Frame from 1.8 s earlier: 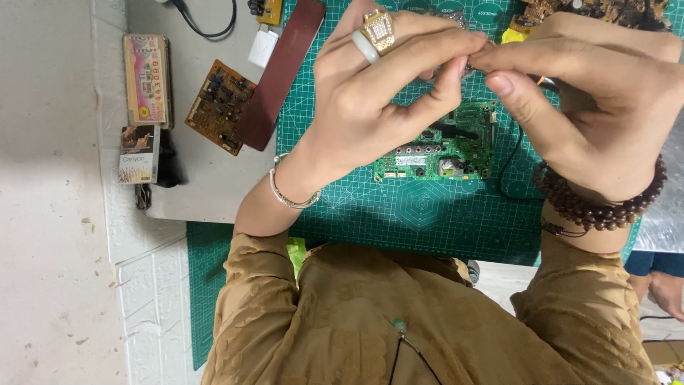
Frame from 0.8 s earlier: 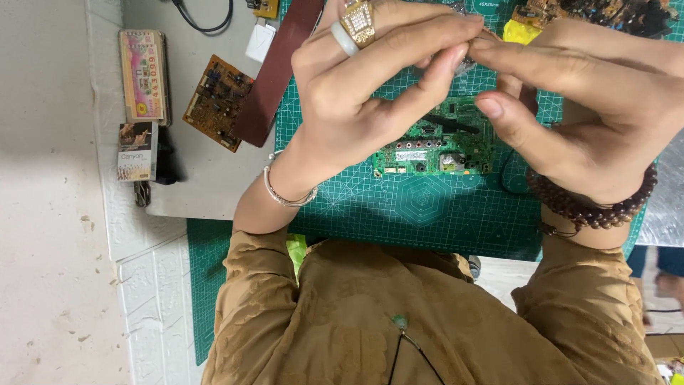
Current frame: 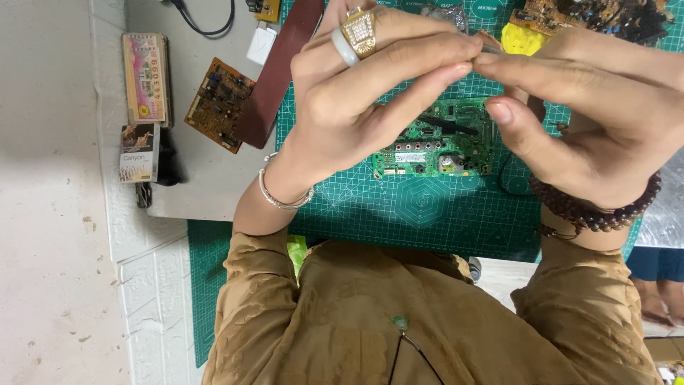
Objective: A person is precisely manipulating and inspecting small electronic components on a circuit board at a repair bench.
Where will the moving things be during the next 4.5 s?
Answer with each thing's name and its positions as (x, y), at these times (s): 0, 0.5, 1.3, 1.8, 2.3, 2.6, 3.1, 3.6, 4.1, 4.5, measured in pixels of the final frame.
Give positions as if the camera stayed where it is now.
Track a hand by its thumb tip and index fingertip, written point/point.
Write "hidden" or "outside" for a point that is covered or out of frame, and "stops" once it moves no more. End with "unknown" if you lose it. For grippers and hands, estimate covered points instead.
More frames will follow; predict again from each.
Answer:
tiny electronic component: hidden hidden hidden hidden (492, 76) (483, 81) (482, 83) (482, 91) (468, 98) (485, 76)
left hand: (463, 64)/(467, 46) (462, 81)/(465, 63) (474, 95)/(464, 77) (499, 88)/(486, 73) (491, 86)/(473, 73) (494, 96)/(475, 72) (484, 97)/(488, 72) (482, 105)/(476, 85) (488, 118)/(468, 97) (484, 98)/(477, 75)
right hand: (494, 98)/(486, 59) (497, 105)/(484, 68) (491, 104)/(483, 79) (530, 88)/(518, 67) (507, 77)/(501, 58) (507, 85)/(498, 71) (505, 88)/(500, 70) (516, 95)/(508, 77) (504, 100)/(500, 81) (514, 86)/(505, 68)

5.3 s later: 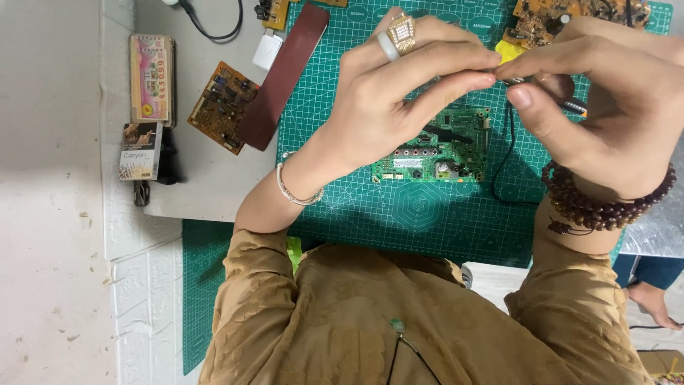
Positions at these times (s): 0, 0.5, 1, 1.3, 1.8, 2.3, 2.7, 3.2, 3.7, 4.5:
tiny electronic component: (493, 71) (489, 75) (495, 76) (498, 76) (504, 76) (503, 74) (502, 63) (494, 48) (489, 47) (487, 53)
left hand: (485, 79)/(491, 60) (490, 87)/(491, 64) (494, 95)/(497, 74) (492, 95)/(500, 74) (493, 99)/(499, 72) (489, 81)/(500, 55) (490, 74)/(506, 52) (478, 59)/(504, 41) (471, 58)/(492, 46) (466, 65)/(495, 43)
right hand: (510, 85)/(506, 65) (514, 88)/(502, 68) (512, 81)/(502, 67) (510, 92)/(499, 66) (503, 76)/(505, 71) (510, 82)/(496, 65) (502, 68)/(504, 66) (492, 63)/(501, 71) (499, 64)/(513, 50) (478, 79)/(485, 64)

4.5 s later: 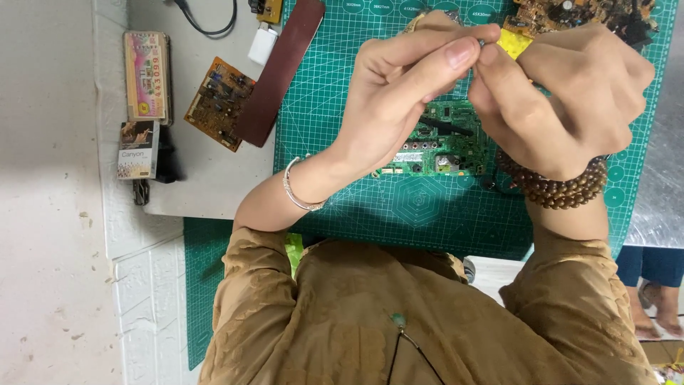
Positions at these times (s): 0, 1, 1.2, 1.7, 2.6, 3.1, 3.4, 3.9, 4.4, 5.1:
tiny electronic component: (482, 43) (485, 43) (488, 43) (488, 40) (479, 31) (487, 42) (487, 52) (493, 85) (491, 110) (490, 91)
left hand: (461, 56)/(490, 32) (468, 52)/(486, 37) (473, 56)/(486, 35) (467, 47)/(486, 27) (460, 33)/(478, 15) (477, 49)/(493, 29) (478, 61)/(494, 42) (486, 93)/(486, 76) (486, 115)/(489, 103) (484, 100)/(482, 85)
right hand: (473, 71)/(480, 54) (470, 55)/(497, 38) (476, 55)/(498, 59) (495, 37)/(498, 40) (481, 32)/(494, 37) (488, 36)/(499, 37) (485, 54)/(492, 47) (491, 80)/(498, 66) (486, 111)/(496, 87) (494, 74)/(501, 69)

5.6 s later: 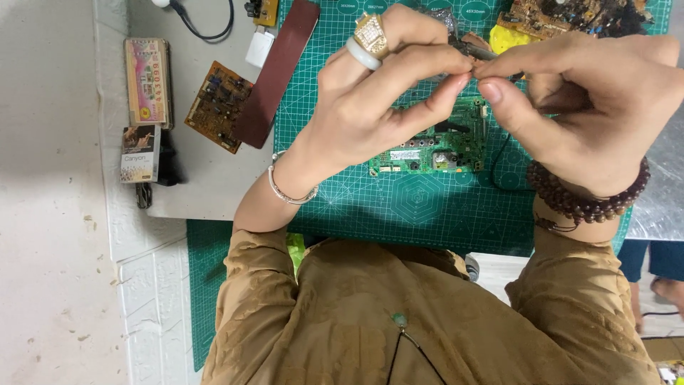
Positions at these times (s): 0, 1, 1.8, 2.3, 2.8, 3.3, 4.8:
tiny electronic component: (473, 73) (474, 83) (479, 63) (480, 67) (473, 86) (476, 89) (482, 86)
left hand: (464, 73)/(459, 60) (467, 93)/(469, 80) (470, 66)/(469, 62) (471, 69)/(468, 58) (470, 88)/(468, 80) (473, 96)/(473, 87) (472, 92)/(469, 79)
right hand: (484, 72)/(485, 61) (471, 77)/(477, 74) (486, 54)/(492, 44) (494, 67)/(502, 59) (472, 72)/(482, 76) (474, 59)/(478, 68) (489, 75)/(491, 73)

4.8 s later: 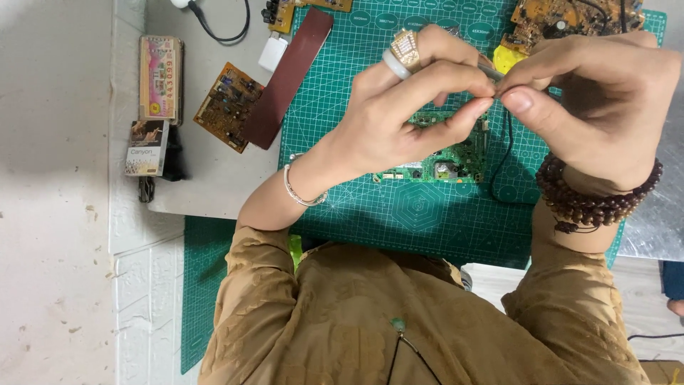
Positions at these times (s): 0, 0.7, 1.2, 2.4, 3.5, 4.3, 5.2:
tiny electronic component: (497, 96) (496, 92) (493, 98) hidden (494, 98) (492, 76) (488, 74)
left hand: (489, 101)/(488, 88) (487, 102)/(485, 88) (486, 102)/(485, 91) (476, 94)/(476, 89) (486, 100)/(485, 94) (479, 82)/(481, 69) (478, 79)/(473, 63)
right hand: (502, 87)/(504, 86) (496, 90)/(496, 75) (487, 89)/(496, 93) (582, 51)/(570, 31) (498, 95)/(502, 90) (500, 74)/(521, 86) (499, 77)/(502, 75)

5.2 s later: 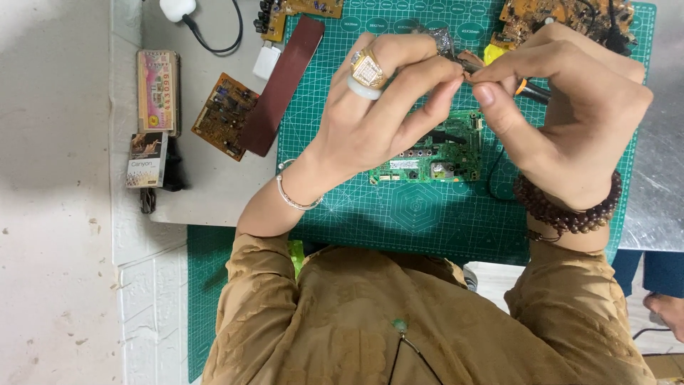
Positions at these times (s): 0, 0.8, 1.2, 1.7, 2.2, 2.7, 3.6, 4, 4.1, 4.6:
tiny electronic component: (467, 76) (466, 90) (465, 91) (462, 91) (465, 97) (462, 91) (466, 91) (464, 94) stops
left hand: (457, 81)/(452, 67) (457, 89)/(458, 81) (459, 92)/(459, 85) (455, 95)/(455, 85) (457, 100)/(459, 93) (456, 93)/(461, 86) (457, 92)/(461, 88) stops
right hand: (478, 79)/(482, 77) (465, 85)/(472, 88) (465, 90)/(472, 85) (467, 89)/(467, 81) (470, 96)/(469, 88) (460, 88)/(467, 90) (467, 79)/(474, 84) (460, 94)/(470, 97) (458, 92)/(471, 95) (467, 87)/(472, 95)

